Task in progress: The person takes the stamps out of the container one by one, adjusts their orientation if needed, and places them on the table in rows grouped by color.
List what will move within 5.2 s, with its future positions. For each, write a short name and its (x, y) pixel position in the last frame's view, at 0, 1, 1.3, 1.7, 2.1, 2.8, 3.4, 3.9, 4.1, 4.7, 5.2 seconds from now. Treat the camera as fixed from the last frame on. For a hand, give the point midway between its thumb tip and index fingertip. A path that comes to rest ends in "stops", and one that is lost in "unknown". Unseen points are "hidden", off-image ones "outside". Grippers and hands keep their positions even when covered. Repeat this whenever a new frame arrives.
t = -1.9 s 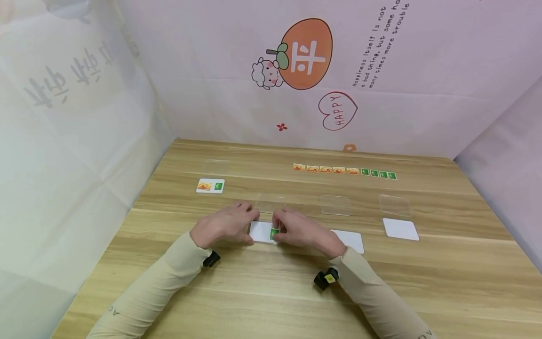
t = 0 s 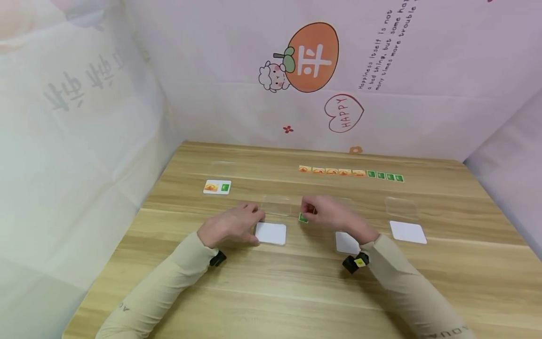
green stamp: (303, 218) (327, 203) (334, 200) (348, 194) (356, 193) (366, 192) (375, 189) (386, 186) (389, 186) (396, 183) (399, 184)
right hand: (309, 216) (333, 202) (341, 199) (354, 192) (361, 191) (371, 189) (380, 187) (390, 185) (393, 184) (401, 181) (405, 181)

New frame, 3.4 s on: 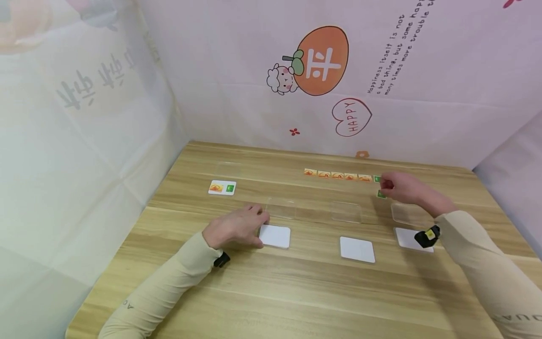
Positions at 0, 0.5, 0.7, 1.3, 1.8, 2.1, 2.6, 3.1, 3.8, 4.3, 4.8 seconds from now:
green stamp: (382, 194) (393, 192) (396, 191) (403, 189) (406, 190) (410, 190) (412, 192) (416, 187) stops
right hand: (387, 192) (397, 190) (400, 189) (408, 187) (412, 187) (415, 187) (419, 189) (424, 185) stops

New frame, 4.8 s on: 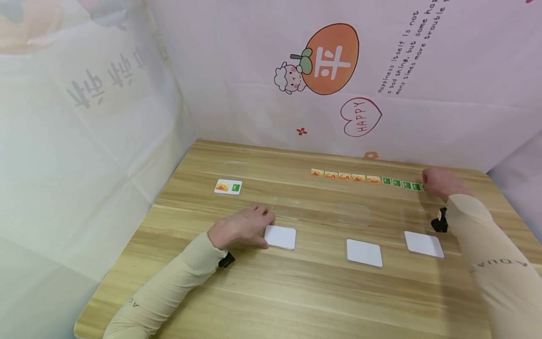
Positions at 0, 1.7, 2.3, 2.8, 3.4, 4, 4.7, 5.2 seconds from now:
left hand: (276, 236) (278, 233) (282, 223) (279, 210) (270, 196) (261, 182) (250, 171) (242, 166)
right hand: (431, 186) (435, 183) (420, 179) (408, 174) (393, 171) (373, 173) (344, 175) (326, 178)

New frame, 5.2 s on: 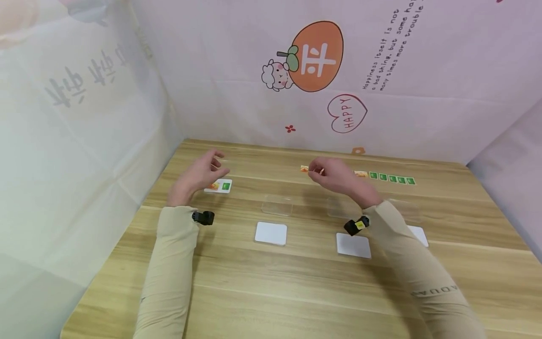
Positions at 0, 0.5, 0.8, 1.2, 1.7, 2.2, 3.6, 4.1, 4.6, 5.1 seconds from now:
left hand: (231, 164) (221, 164) (220, 169) (218, 173) (215, 177) (217, 180) (219, 183) unknown
right hand: (315, 174) (304, 179) (297, 179) (287, 181) (272, 184) (258, 184) (232, 184) (229, 183) (224, 183) (222, 186)

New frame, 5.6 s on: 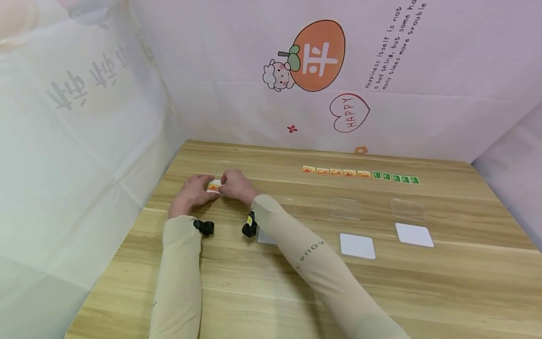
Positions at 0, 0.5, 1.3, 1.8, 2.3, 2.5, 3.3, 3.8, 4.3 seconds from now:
orange stamp: (214, 187) (215, 187) (216, 180) (221, 179) (227, 177) (231, 176) (244, 170) (251, 170) (258, 170)
right hand: (226, 187) (228, 186) (229, 180) (235, 178) (240, 175) (243, 174) (255, 167) (263, 166) (269, 167)

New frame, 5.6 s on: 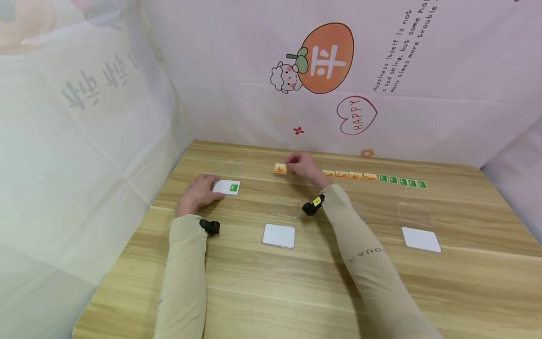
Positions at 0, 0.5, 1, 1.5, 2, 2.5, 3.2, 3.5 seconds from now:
orange stamp: (280, 169) (287, 170) (293, 169) (297, 168) stops
right hand: (291, 165) (299, 167) (304, 166) (308, 166) stops

